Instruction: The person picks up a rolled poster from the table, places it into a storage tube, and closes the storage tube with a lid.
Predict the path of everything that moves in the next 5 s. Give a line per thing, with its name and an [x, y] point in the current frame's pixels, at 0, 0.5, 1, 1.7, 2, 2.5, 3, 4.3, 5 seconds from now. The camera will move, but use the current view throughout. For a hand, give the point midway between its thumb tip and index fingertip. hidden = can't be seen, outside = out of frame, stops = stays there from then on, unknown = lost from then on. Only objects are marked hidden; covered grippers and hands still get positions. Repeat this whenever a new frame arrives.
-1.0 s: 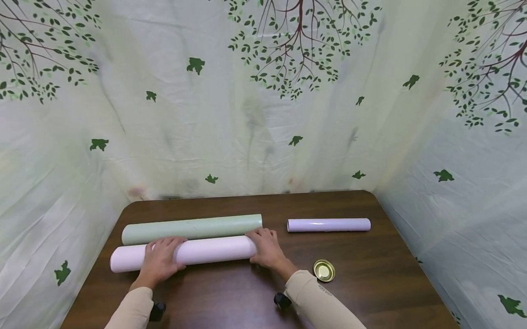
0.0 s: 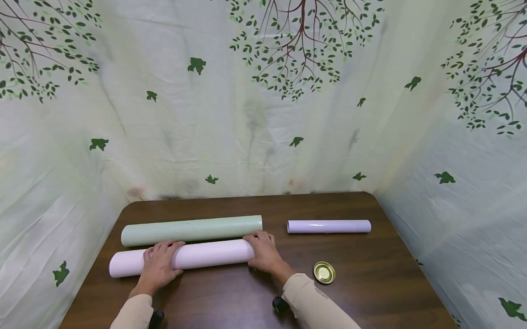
left hand: [176, 257] [179, 257] [186, 245] [191, 224] [191, 223] [191, 225] stops
right hand: [239, 250] [240, 249] [243, 248] [273, 228] [296, 222] [321, 223] [331, 226] stops

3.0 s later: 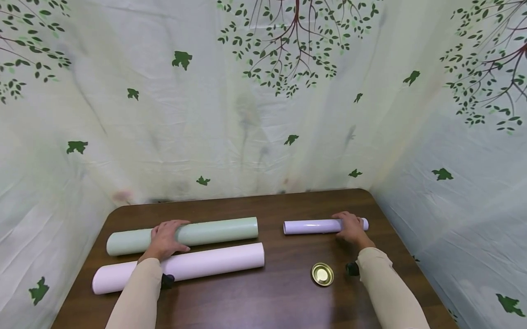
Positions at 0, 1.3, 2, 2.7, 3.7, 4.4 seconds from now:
pale green storage tube: [184, 235] [184, 234] [183, 235] [184, 235] [173, 229] [170, 235]
left hand: [182, 234] [182, 234] [182, 234] [182, 235] [171, 229] [169, 236]

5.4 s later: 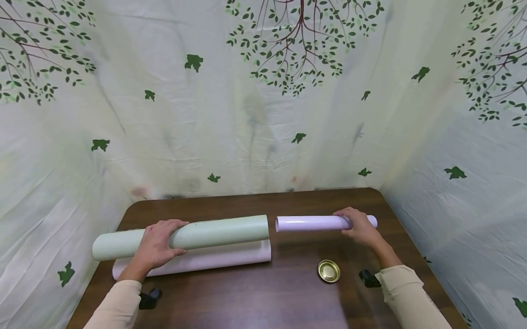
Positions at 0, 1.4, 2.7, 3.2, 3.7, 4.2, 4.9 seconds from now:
lavender rolled poster: [326, 222] [318, 228] [301, 232] [297, 233] [290, 233] stops
left hand: [179, 237] [184, 240] [186, 241] [188, 242] [188, 242] [189, 241] [192, 241]
right hand: [330, 223] [321, 228] [309, 231] [304, 233] [297, 235] [292, 234] [282, 234]

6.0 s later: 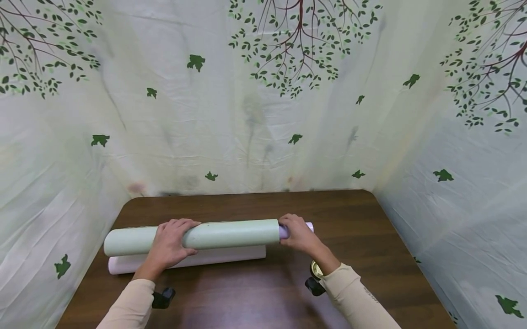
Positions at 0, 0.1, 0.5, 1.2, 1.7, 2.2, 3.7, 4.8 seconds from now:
right hand: [271, 233] [271, 233] [279, 229] [304, 226] [301, 227] [298, 226] [286, 229] [274, 230]

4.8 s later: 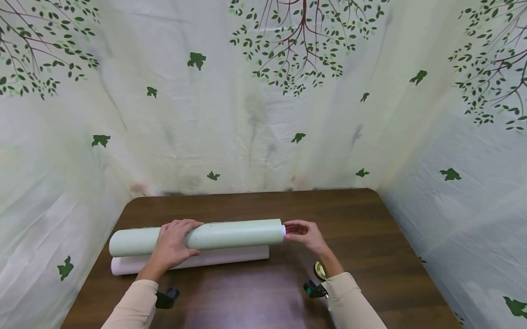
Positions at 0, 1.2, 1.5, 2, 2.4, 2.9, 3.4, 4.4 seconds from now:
gold metal lid: [321, 270] [321, 270] [321, 270] [321, 270] [325, 268] [324, 265] [323, 262] [316, 253]
right hand: [277, 231] [285, 233] [299, 238] [314, 256] [314, 265] [315, 268] [313, 264] [306, 254]

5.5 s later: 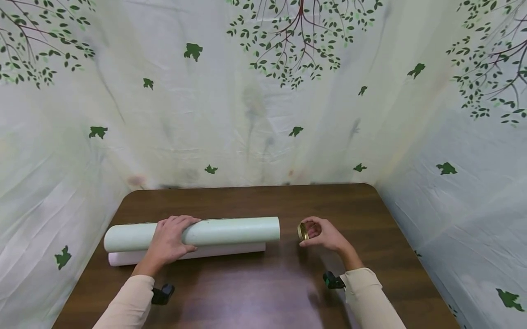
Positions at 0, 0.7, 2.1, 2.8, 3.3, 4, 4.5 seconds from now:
gold metal lid: [302, 232] [296, 224] [286, 224] [284, 225] [285, 227] [287, 228] [286, 231]
right hand: [293, 234] [288, 225] [276, 221] [274, 222] [277, 224] [278, 226] [277, 230]

